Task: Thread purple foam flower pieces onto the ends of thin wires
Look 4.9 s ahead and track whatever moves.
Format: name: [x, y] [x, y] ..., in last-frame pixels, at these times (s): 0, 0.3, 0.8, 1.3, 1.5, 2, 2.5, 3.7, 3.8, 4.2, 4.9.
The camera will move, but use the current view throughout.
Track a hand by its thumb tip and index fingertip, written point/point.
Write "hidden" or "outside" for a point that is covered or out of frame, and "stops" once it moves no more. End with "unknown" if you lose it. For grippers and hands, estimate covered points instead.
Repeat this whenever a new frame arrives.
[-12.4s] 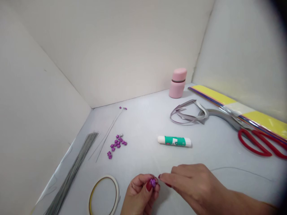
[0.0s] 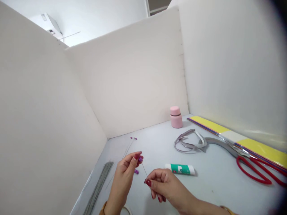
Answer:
purple star-shaped flower piece: [141, 159] [141, 160] [141, 160] [143, 162] [141, 159] [150, 171] [151, 175] [155, 180] stops
thin gray wire: [146, 174] [146, 175] [147, 175] [148, 175] [149, 173] [172, 183] [199, 195] [201, 195] [201, 195] [203, 195] [208, 201]
green and white glue stick: [180, 169] [180, 169] [180, 169] [180, 169] [180, 169] [178, 167] [173, 187] [176, 187] stops
left hand: [137, 155]/[141, 154] [138, 157]/[141, 155] [139, 158]/[140, 156] [141, 160]/[143, 159] [139, 159]/[140, 157] [149, 170]/[148, 168] [151, 175]/[149, 173] [155, 180]/[154, 181] [155, 180]/[153, 181] [153, 179]/[151, 183] [153, 182]/[154, 184]
right hand: [145, 179]/[147, 185] [146, 179]/[148, 186] [146, 181]/[148, 186] [147, 180]/[148, 186] [150, 176]/[150, 182] [177, 171]/[175, 167] [165, 177]/[168, 186] [169, 181]/[172, 189] [168, 180]/[171, 188] stops

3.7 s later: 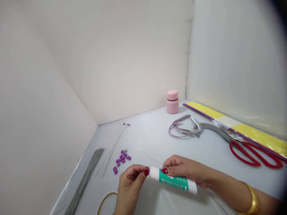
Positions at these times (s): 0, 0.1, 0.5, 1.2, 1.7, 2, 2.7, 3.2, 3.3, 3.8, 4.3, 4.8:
purple star-shaped flower piece: [148, 170] [148, 170] [148, 170] [147, 170] [140, 167] [136, 165] [139, 166] [141, 168] [142, 168] [143, 168] stops
thin gray wire: [200, 186] [200, 186] [202, 187] [206, 191] [188, 184] [177, 179] [195, 168] [191, 161] stops
green and white glue stick: [173, 180] [173, 179] [172, 179] [173, 178] [153, 161] stops
left hand: [148, 170]/[147, 171] [148, 170]/[146, 171] [146, 169]/[143, 174] [146, 172]/[146, 174] [139, 164]/[134, 165] [135, 164]/[130, 165] [136, 166]/[134, 168] [140, 168]/[137, 170] [140, 168]/[137, 170] [141, 169]/[137, 171] [143, 170]/[141, 175] [143, 170]/[141, 177]
right hand: [164, 172]/[166, 179] [163, 171]/[166, 178] [164, 171]/[167, 178] [164, 170]/[167, 176] [165, 148]/[162, 154] [158, 172]/[150, 172] [155, 170]/[147, 173] [153, 169]/[147, 174] [154, 170]/[148, 175] [154, 171]/[148, 175] [156, 170]/[151, 176] [156, 170]/[152, 177]

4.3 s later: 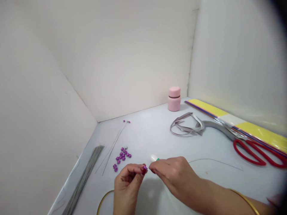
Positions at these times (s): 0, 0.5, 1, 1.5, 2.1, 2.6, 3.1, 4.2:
left hand: [144, 169]/[142, 173] [145, 169]/[142, 175] [145, 168]/[142, 174] [142, 165]/[141, 165] [146, 167]/[142, 167] [146, 168]/[142, 170] [146, 167]/[142, 170] [138, 163]/[142, 165]

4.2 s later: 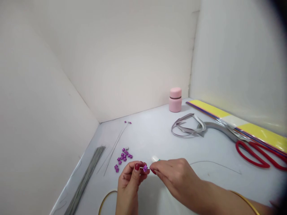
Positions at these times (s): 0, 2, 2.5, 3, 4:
purple star-shaped flower piece: [145, 169] [168, 99] [164, 101] [148, 115] [146, 118]
thin gray wire: [195, 162] [179, 153] [172, 145] [167, 148] [167, 148]
right hand: [157, 170]/[152, 175] [172, 102]/[172, 107] [166, 104]/[167, 107] [153, 117]/[154, 122] [150, 117]/[152, 125]

